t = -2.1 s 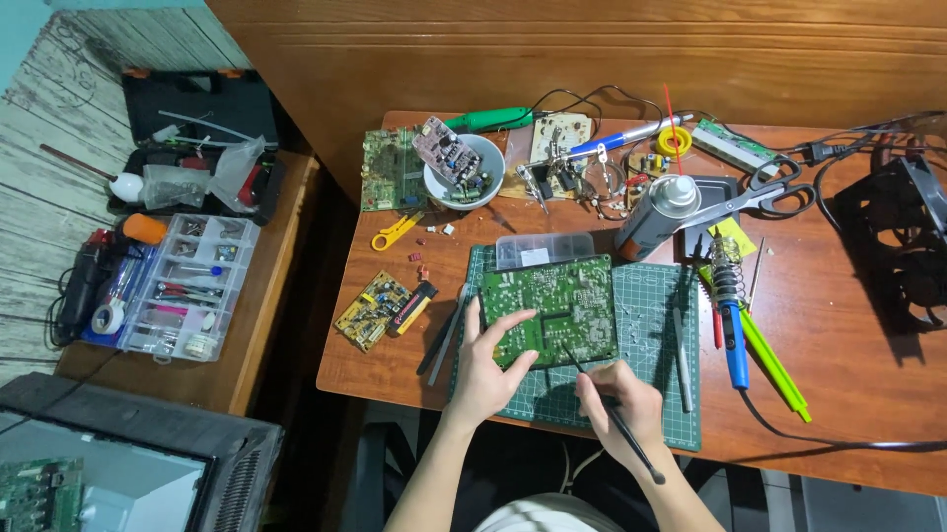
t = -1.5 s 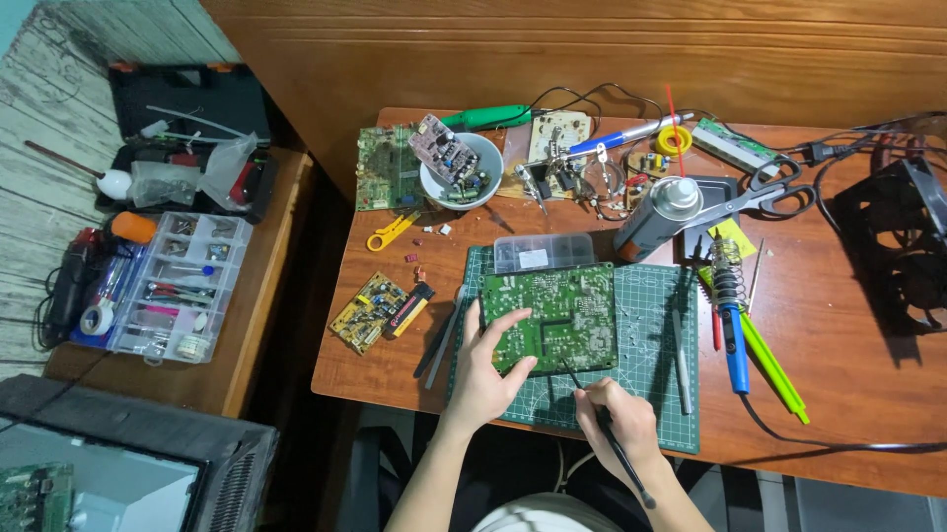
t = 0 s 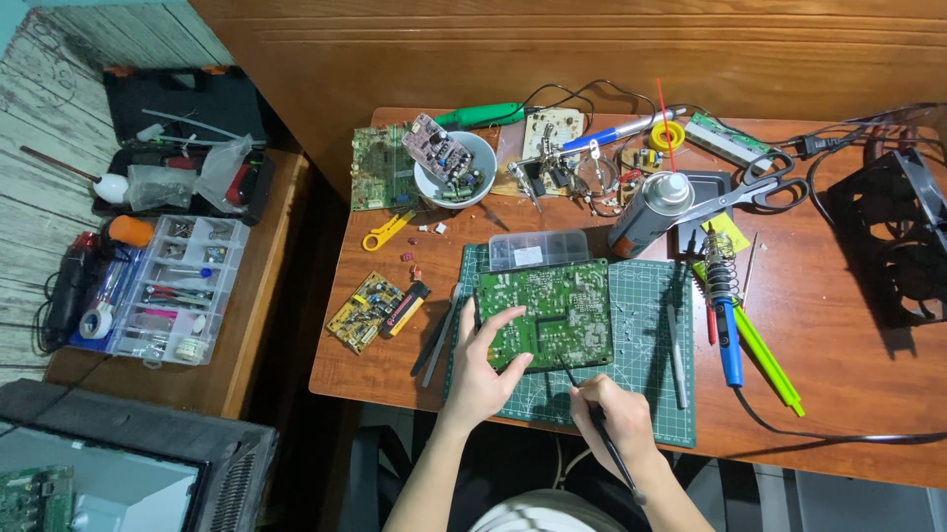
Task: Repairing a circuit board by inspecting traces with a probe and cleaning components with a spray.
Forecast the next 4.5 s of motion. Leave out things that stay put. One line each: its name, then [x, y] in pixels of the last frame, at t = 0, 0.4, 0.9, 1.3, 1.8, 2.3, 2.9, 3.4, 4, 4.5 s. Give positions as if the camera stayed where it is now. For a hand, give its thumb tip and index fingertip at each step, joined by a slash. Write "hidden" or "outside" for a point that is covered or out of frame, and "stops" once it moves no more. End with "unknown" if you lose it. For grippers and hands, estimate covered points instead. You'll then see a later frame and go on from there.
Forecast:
right hand: [574, 392]/[583, 402] [573, 392]/[584, 404] [577, 394]/[586, 406] [576, 394]/[587, 406] [577, 392]/[586, 404] [576, 392]/[587, 403] [574, 391]/[585, 401] [575, 391]/[585, 400] [586, 388]/[601, 400] [593, 386]/[606, 404]

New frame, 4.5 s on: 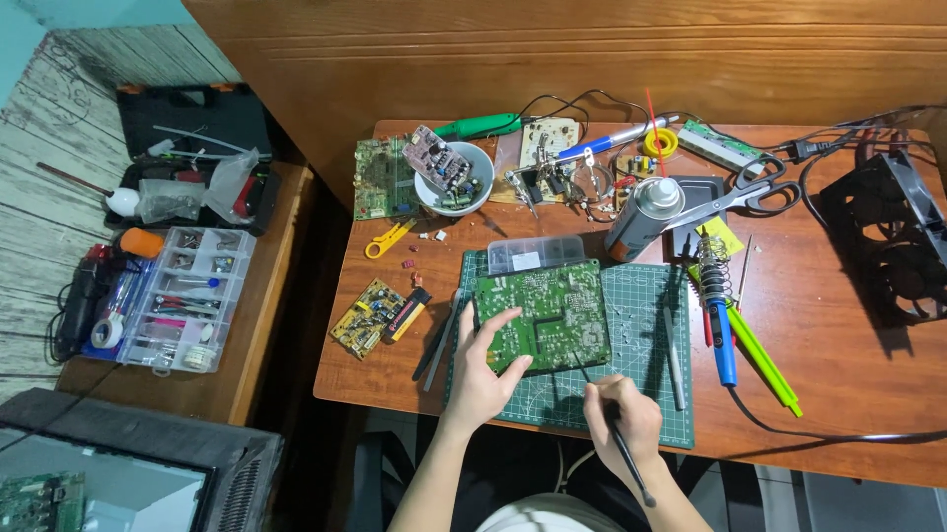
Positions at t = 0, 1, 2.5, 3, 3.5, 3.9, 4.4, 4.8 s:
long black probe tool: [613, 427] [596, 433] [598, 432] [600, 432] [602, 436] [592, 435] stops
right hand: [591, 388]/[604, 406] [567, 399]/[578, 411] [571, 398]/[580, 408] [571, 398]/[579, 408] [578, 396]/[579, 412] [568, 398]/[575, 411] stops

